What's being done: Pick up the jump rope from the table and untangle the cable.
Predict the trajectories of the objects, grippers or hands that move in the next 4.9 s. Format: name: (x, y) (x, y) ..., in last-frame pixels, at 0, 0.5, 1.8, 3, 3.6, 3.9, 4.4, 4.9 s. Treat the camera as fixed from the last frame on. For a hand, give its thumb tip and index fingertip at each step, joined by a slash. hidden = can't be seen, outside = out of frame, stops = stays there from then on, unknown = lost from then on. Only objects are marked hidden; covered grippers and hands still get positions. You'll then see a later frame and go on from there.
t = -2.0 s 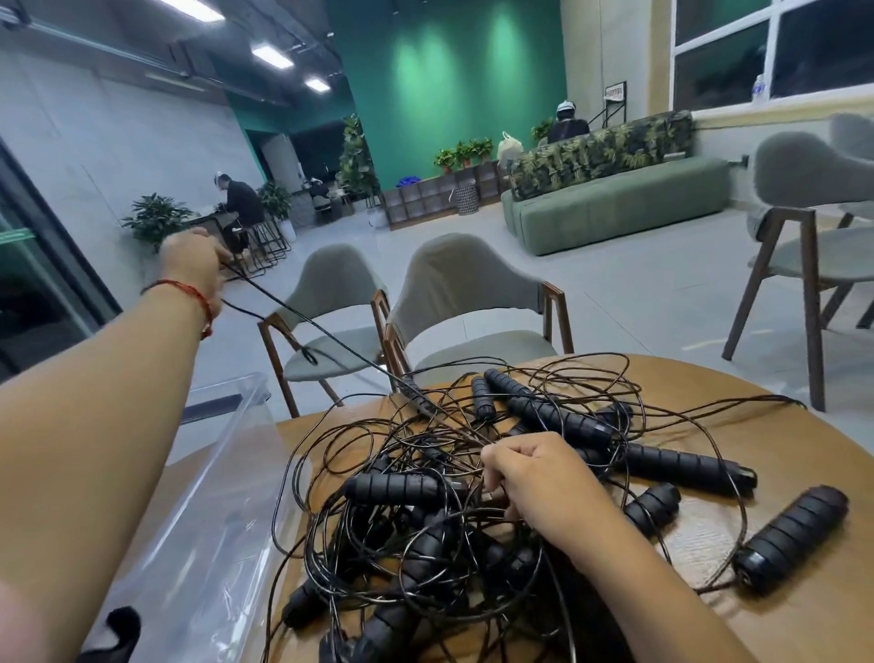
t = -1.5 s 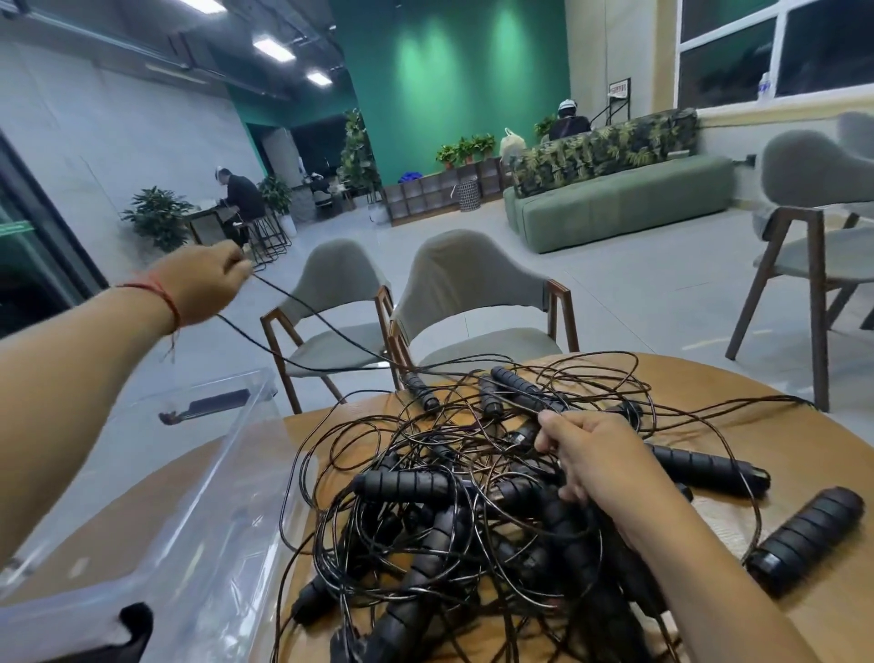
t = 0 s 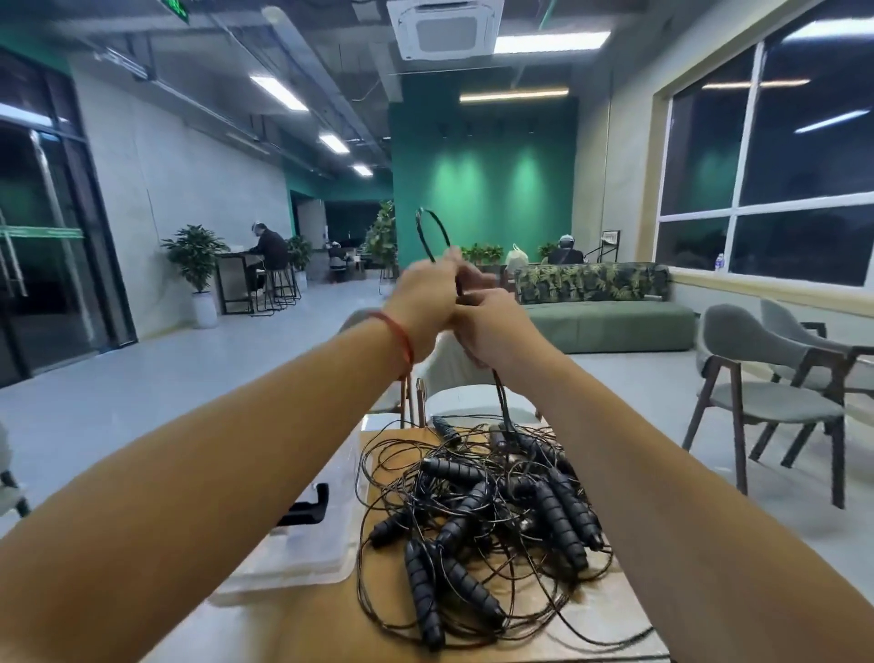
black jump rope with foam handles: (500, 388) (530, 427) (530, 442) (422, 423) (493, 579) (517, 610) (555, 614) (562, 612)
left hand: (455, 249)/(479, 280) (424, 260)/(402, 272) (502, 267)/(480, 334) (463, 175)/(451, 210) (377, 86)/(366, 131) (380, 140)/(362, 179) (353, 174)/(341, 201) (343, 228)/(324, 245)
right hand: (440, 311)/(436, 312) (478, 336)/(496, 375) (475, 318)/(499, 357) (491, 344)/(421, 368) (464, 495)/(441, 508) (517, 538)/(476, 545) (505, 589)/(501, 566) (537, 607)/(515, 606)

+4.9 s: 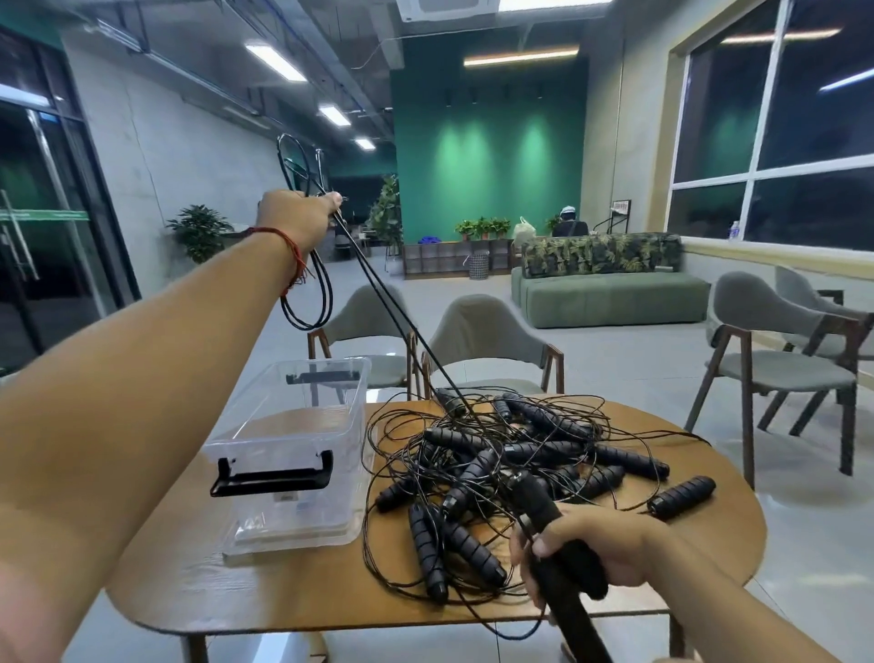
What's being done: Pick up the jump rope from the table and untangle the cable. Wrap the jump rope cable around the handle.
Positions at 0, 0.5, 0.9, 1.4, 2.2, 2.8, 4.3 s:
black jump rope with foam handles: (557, 558) (577, 527) (558, 475) (511, 450) (500, 423) (486, 414) (466, 419)
left hand: (340, 191)/(321, 209) (348, 237)/(324, 254) (424, 299)/(408, 305) (450, 349)/(440, 352) (459, 421)/(471, 464) (478, 435)/(485, 455) (441, 430)/(461, 426)
right hand: (533, 554)/(513, 555) (553, 517)/(528, 518) (534, 460)/(513, 457) (497, 419)/(485, 421) (504, 402)/(501, 396) (493, 393)/(493, 385) (468, 397)/(456, 405)

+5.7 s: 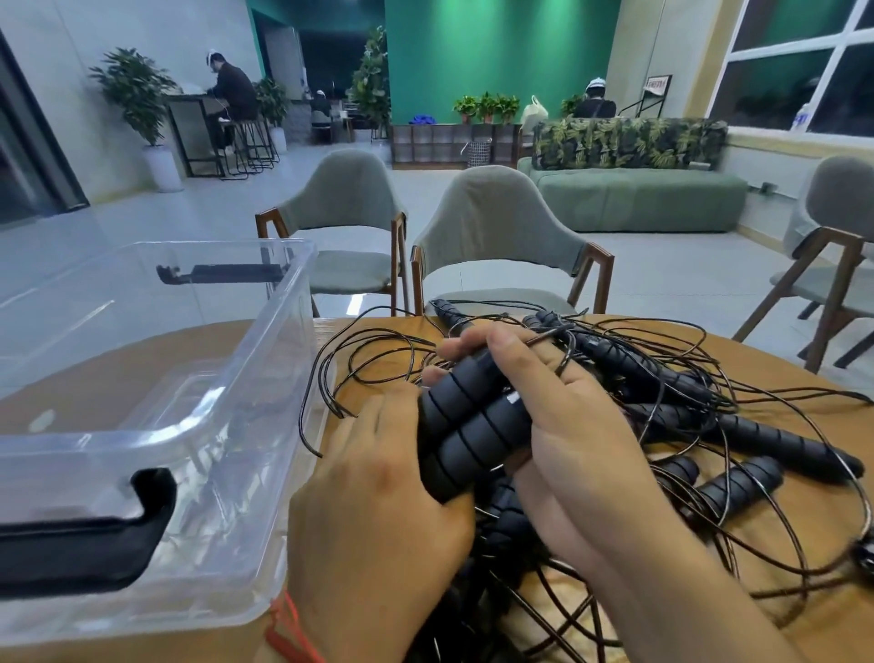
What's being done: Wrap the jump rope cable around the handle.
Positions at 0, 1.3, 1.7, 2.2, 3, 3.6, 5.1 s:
black jump rope with foam handles: (471, 421) (349, 401) (340, 388) (323, 401) (468, 462) (557, 539) (394, 410)
left hand: (472, 484)/(446, 409) (409, 446)/(419, 370) (408, 383)/(395, 385) (363, 349)/(356, 375) (520, 473)/(520, 379) (501, 501)/(542, 414) (334, 368)/(386, 396)
right hand: (503, 333)/(459, 349) (436, 443)/(471, 474) (558, 440)/(585, 445) (558, 440)/(529, 444) (488, 441)/(501, 445) (526, 433)/(523, 439) (428, 487)/(450, 492)

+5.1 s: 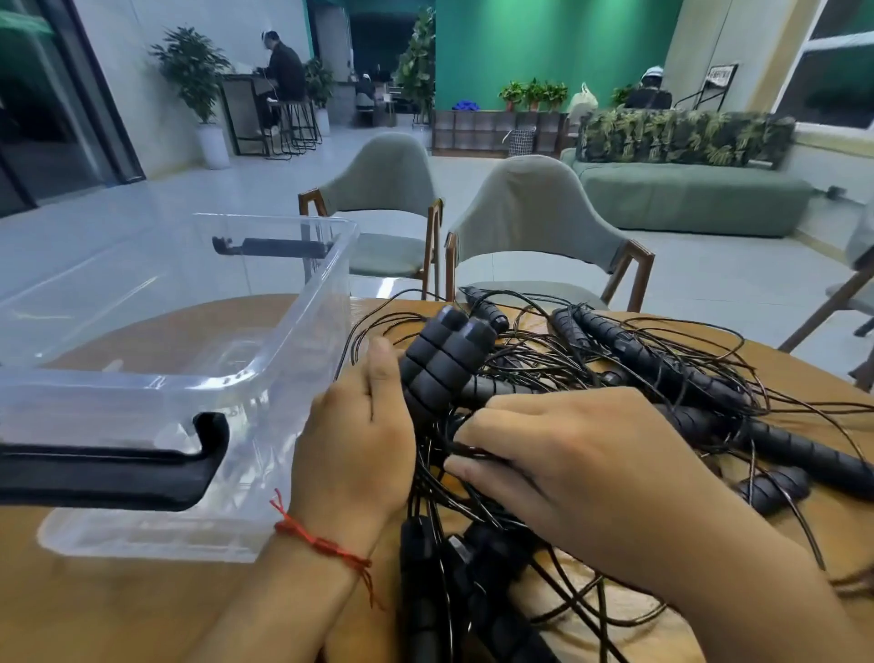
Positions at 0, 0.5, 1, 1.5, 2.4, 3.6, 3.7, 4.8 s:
black jump rope with foam handles: (426, 383) (480, 400) (532, 509) (593, 560) (439, 368) (411, 336) (424, 343) (442, 387)
left hand: (374, 338)/(417, 371) (465, 429)/(484, 348) (592, 554)/(544, 433) (567, 489)/(593, 431) (397, 331)/(476, 364) (417, 334)/(423, 312) (422, 345)/(433, 313) (483, 407)/(447, 320)
right hand: (453, 453)/(473, 462) (480, 427)/(495, 427) (507, 471)/(543, 443) (543, 481)/(593, 466) (490, 412)/(485, 371) (504, 367)/(520, 405) (509, 365)/(524, 404) (504, 410)/(532, 439)

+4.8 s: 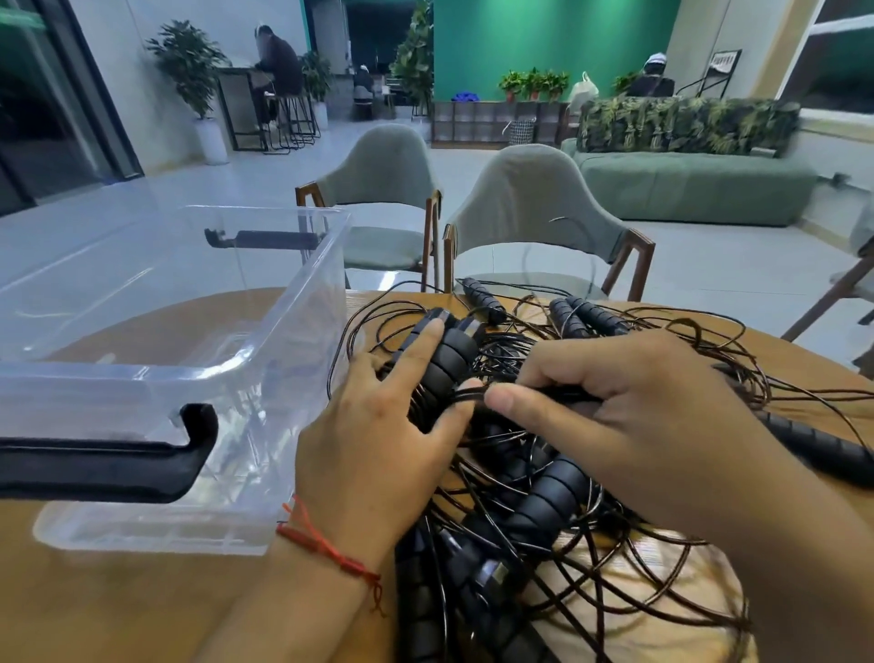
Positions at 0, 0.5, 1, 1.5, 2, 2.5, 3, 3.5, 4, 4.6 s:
black jump rope with foam handles: (434, 376) (496, 424) (544, 456) (393, 342) (382, 349) (388, 335) (447, 345) (427, 352) (423, 398) (518, 488)
left hand: (477, 396)/(441, 309) (509, 440)/(524, 360) (533, 469)/(535, 374) (349, 321)/(432, 334) (341, 327)/(411, 334) (362, 312)/(394, 332) (464, 373)/(417, 284) (473, 380)/(419, 321) (469, 426)/(448, 325) (531, 539)/(529, 396)
right hand: (496, 397)/(525, 427) (540, 346)/(544, 347) (537, 399)/(568, 426) (496, 365)/(483, 347) (496, 385)/(530, 422) (512, 362)/(518, 387) (496, 353)/(515, 418) (459, 414)/(478, 460) (495, 452)/(503, 447) (510, 347)/(529, 372)

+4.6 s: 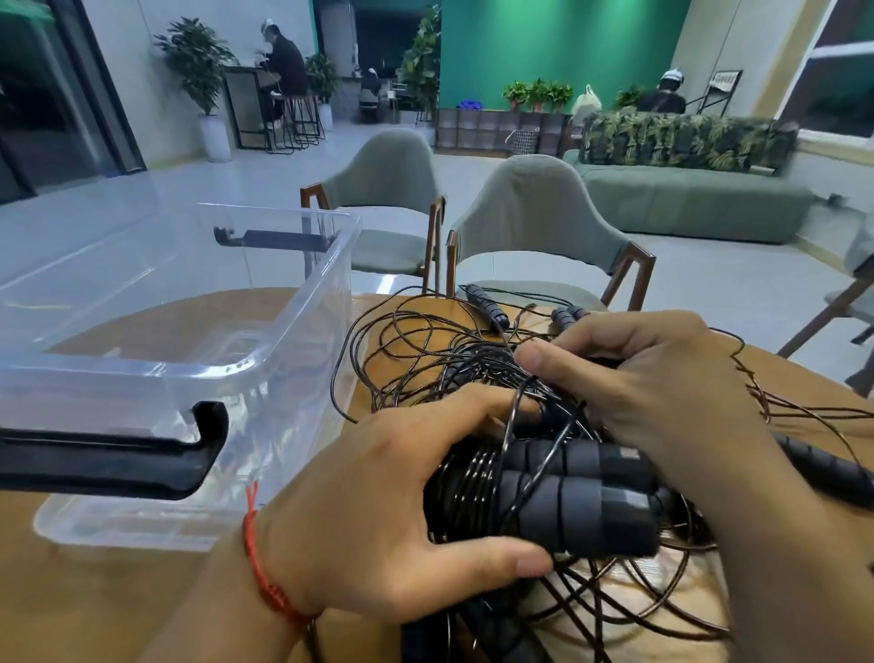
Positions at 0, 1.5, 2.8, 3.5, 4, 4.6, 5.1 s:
black jump rope with foam handles: (526, 495) (415, 351) (407, 140) (465, 228) (488, 345) (423, 340) (410, 364)
left hand: (537, 545)/(538, 404) (367, 301)/(464, 330) outside/(459, 80) (530, 246)/(414, 172) (521, 377)/(476, 300) (449, 339)/(418, 325) (436, 362)/(405, 356)
right hand: (521, 355)/(538, 380) (478, 366)/(462, 355) (582, 241)/(626, 140) (601, 290)/(668, 373) (527, 406)/(554, 434) (684, 263)/(572, 273) (765, 179)/(637, 151)

